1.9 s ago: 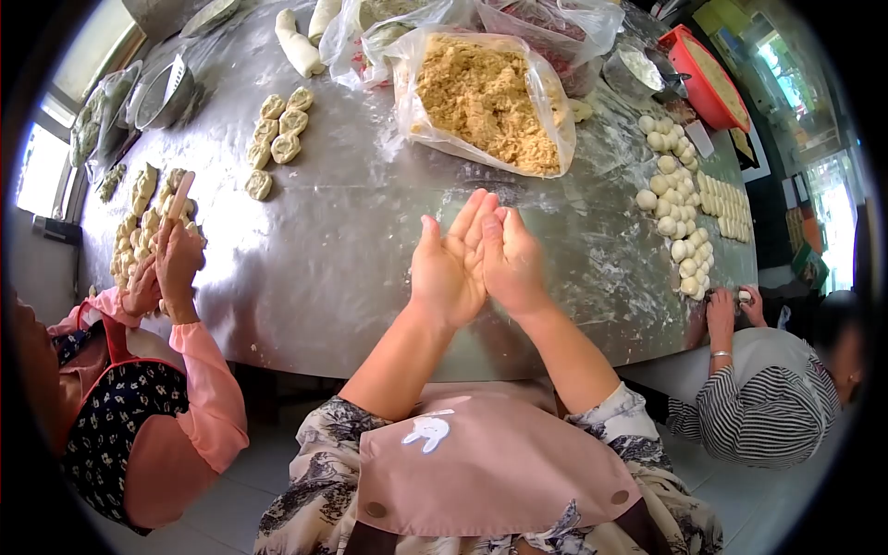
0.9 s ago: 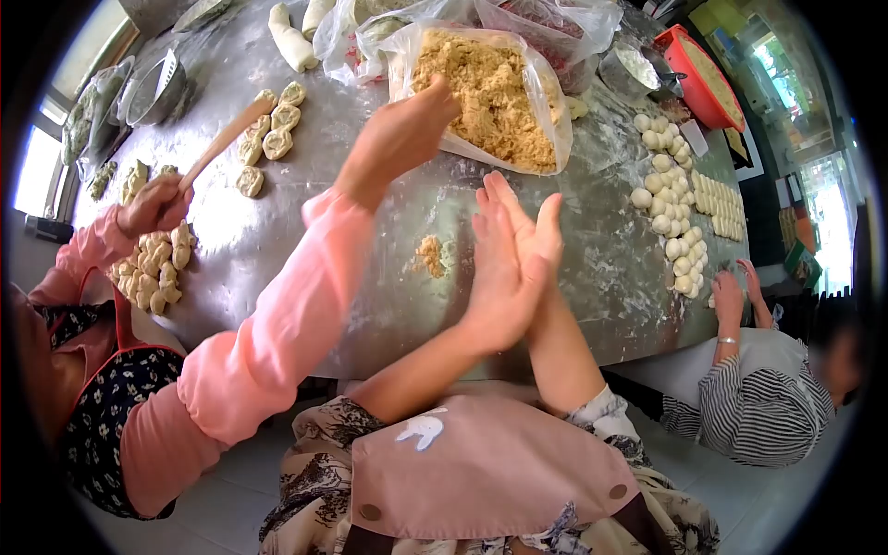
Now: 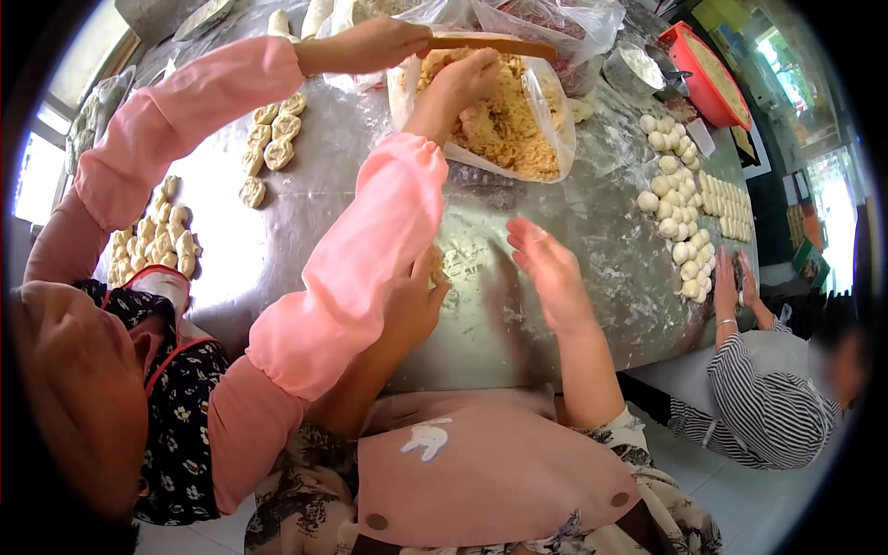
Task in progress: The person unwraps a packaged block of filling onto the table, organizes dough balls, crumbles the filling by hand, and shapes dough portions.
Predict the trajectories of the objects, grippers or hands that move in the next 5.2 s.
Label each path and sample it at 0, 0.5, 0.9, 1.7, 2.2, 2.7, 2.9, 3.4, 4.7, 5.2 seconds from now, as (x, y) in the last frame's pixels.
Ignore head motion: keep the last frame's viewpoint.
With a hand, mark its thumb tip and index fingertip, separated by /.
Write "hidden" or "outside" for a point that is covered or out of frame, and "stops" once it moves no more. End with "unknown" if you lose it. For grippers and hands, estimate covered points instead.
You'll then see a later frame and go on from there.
plastic bag of golden crumbly filling: (493, 108) (484, 100) (486, 85) (480, 127) (471, 133) (464, 127) stops
left hand: (447, 283)/(434, 243) (485, 277)/(473, 227) (509, 171)/(509, 98) (434, 200)/(440, 157) (499, 156)/(514, 137) (434, 214)/(440, 175) (432, 214)/(438, 178) (428, 225)/(427, 194) (434, 240)/(432, 192) (443, 275)/(423, 230)
right hand: (532, 232)/(511, 224) (507, 132)/(520, 106) (512, 120)/(520, 93) (448, 200)/(459, 167) (508, 146)/(518, 125) (465, 102)/(474, 77) (454, 126)/(462, 109) (448, 160)/(452, 139) (474, 199)/(496, 173) (541, 270)/(557, 246)

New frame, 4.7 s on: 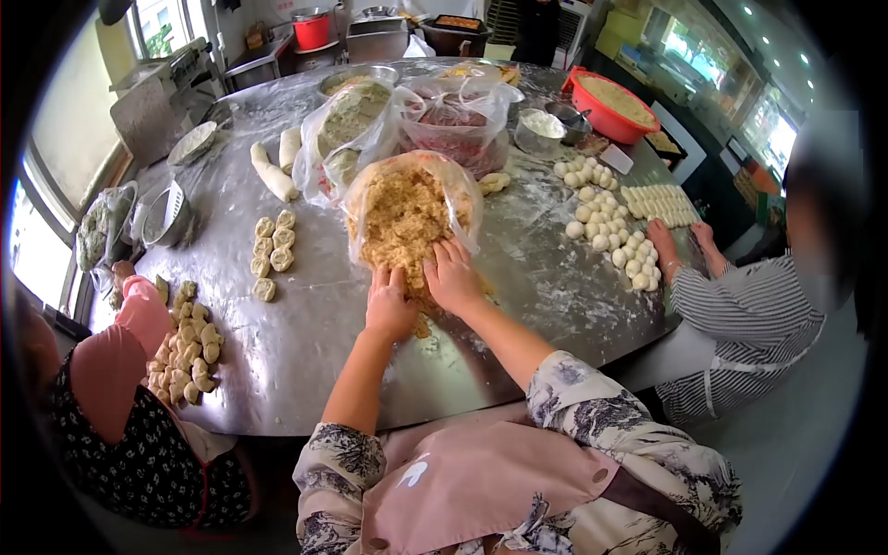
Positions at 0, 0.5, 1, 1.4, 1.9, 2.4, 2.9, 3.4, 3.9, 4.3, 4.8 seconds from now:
left hand: (408, 301)/(398, 266) (419, 323)/(396, 292) (433, 323)/(398, 288) (436, 326)/(402, 290) (414, 311)/(374, 281) (375, 203)/(356, 193) (375, 207)/(350, 197) (387, 243)/(363, 220) (413, 304)/(382, 276) (447, 307)/(431, 271) (271, 288)/(244, 293)
right hand: (428, 263)/(440, 242) (492, 301)/(500, 282) (436, 300)/(452, 280) (487, 250)/(493, 243) (476, 246)/(486, 232) (459, 186)/(462, 185) (447, 197)/(464, 184) (491, 214)/(481, 222) (466, 250)/(466, 245) (467, 278)/(461, 263) (448, 300)/(448, 286)

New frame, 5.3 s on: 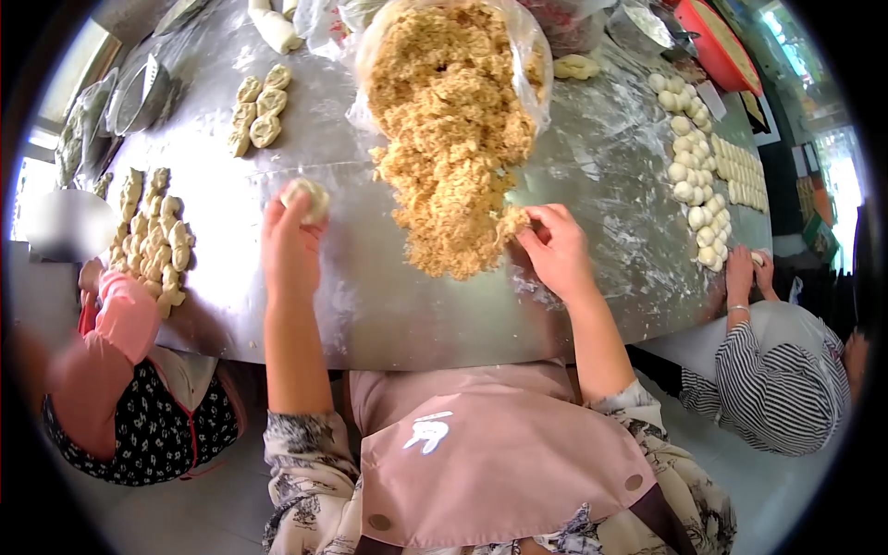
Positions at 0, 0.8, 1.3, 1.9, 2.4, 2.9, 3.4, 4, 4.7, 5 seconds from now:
pale filled dough piece: (307, 201) (460, 254) (457, 267) (458, 262) (472, 279) (474, 257) (463, 270) (493, 256) (450, 273) (453, 265)
left hand: (297, 194)/(301, 186) (464, 251)/(470, 231) (462, 258)/(466, 240) (454, 252)/(464, 232) (474, 270)/(483, 247) (482, 266)/(488, 229) (491, 290)/(496, 236) (468, 247)/(504, 226) (399, 244)/(460, 216) (403, 242)/(458, 204)
right hand: (520, 227)/(527, 212) (487, 265)/(486, 242) (520, 233)/(519, 227) (499, 264)/(504, 227) (466, 299)/(465, 254) (491, 239)/(483, 221) (500, 243)/(464, 234) (524, 246)/(515, 176) (478, 260)/(451, 250) (483, 255)/(454, 259)

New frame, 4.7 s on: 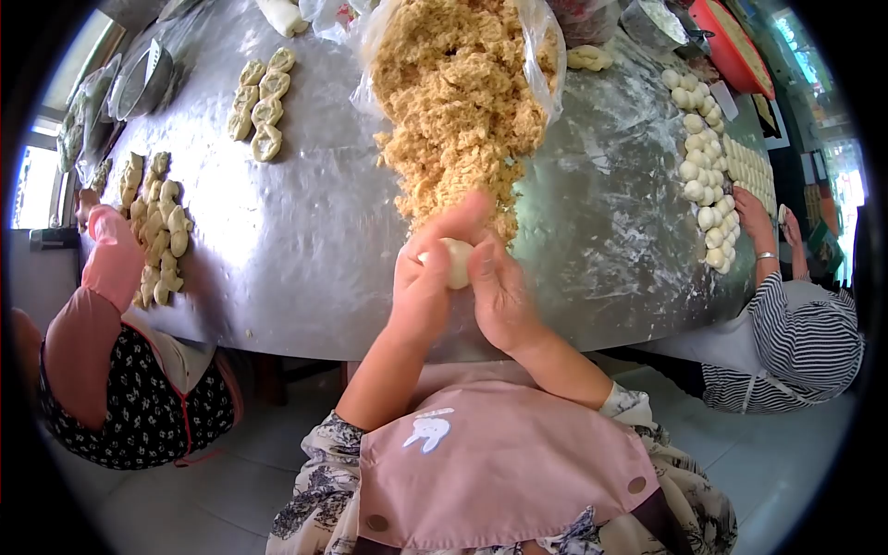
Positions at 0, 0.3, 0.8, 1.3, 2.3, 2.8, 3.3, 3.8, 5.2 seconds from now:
pale filled dough piece: (452, 264) (456, 255) (466, 271) (570, 194) (658, 126) (612, 173) (594, 191) stops
left hand: (399, 230)/(465, 204) (403, 228)/(464, 191) (461, 246)/(485, 227) (419, 232)/(481, 235) (419, 219)/(458, 211) (380, 237)/(398, 239) (396, 241)/(407, 248) (403, 237)/(412, 246) (414, 238)/(416, 246)
right hand: (482, 250)/(455, 239) (488, 245)/(457, 249) (502, 247)/(460, 266) (499, 246)/(446, 245) (646, 114)/(656, 123) (601, 166)/(615, 159) (627, 149)/(658, 145) (613, 40)/(619, 31) (680, 160)/(718, 189)

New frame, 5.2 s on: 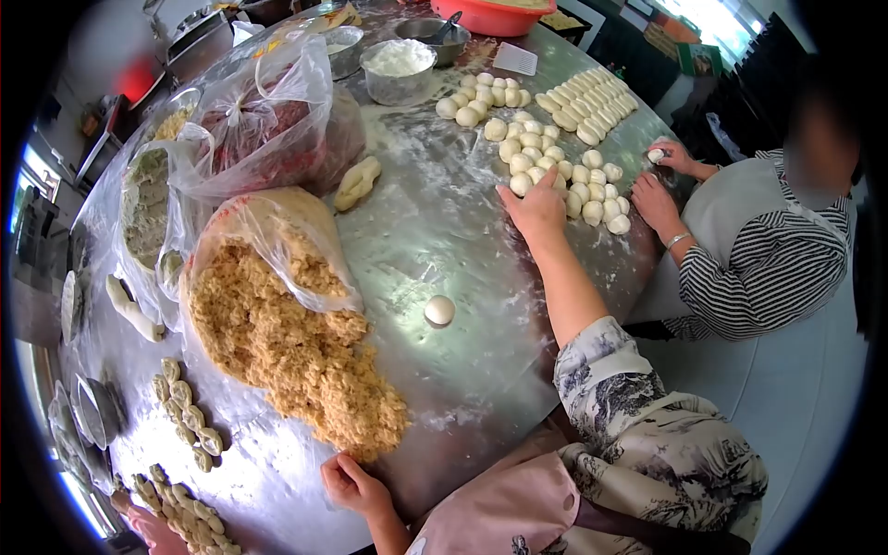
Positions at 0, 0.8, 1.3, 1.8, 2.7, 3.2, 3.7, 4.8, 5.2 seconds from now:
pale filled dough piece: (438, 311) (438, 311) (441, 279) (456, 169) stops
pale filled dough piece: hidden hidden hidden hidden (221, 481) (227, 462) (315, 485) (355, 467) (371, 474)
cluster of white dough balls: (531, 155) (526, 137) stops
left hand: (339, 458)/(346, 458) (341, 455)/(348, 456) (345, 457)/(352, 459) (343, 454)/(351, 459) (294, 486)/(293, 483) (225, 460)/(219, 465) (303, 480)/(303, 460) (353, 461)/(343, 439) (374, 466)/(366, 435)
right hand: (501, 189)/(558, 172) (478, 233)/(499, 192) (427, 290)/(434, 270) (441, 177)/(457, 161) (423, 362)/(420, 346) (401, 435)/(389, 417) (403, 432)/(392, 420) (382, 436)/(368, 425) (379, 497)/(350, 457)

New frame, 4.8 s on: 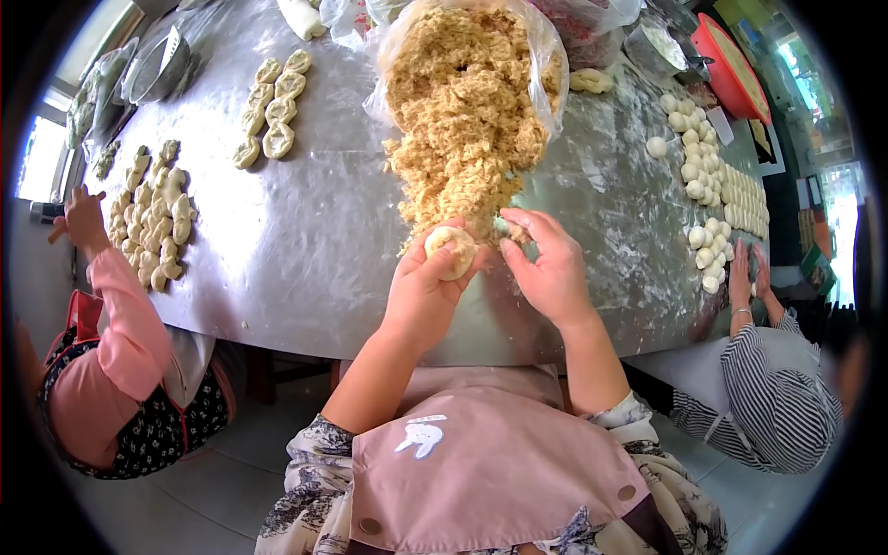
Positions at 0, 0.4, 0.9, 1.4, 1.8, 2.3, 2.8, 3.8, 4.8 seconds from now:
pale filled dough piece: (450, 251) (469, 266) (466, 266) (472, 264) (479, 264) hidden hidden (477, 284) (489, 287)
left hand: (451, 245)/(456, 221) (467, 266)/(477, 236) (480, 268)/(488, 237) (468, 264)/(488, 239) (420, 269)/(446, 201) (534, 351)/(523, 249) (498, 289)/(486, 274) (435, 242)/(464, 277) (483, 270)/(501, 273)
right hand: (506, 243)/(509, 220) (448, 298)/(469, 232) (469, 264)/(466, 244) (495, 250)/(476, 207) (488, 235)/(470, 233) (497, 219)/(500, 181) (471, 280)/(481, 257) (479, 304)/(486, 264) (503, 282)/(468, 279)

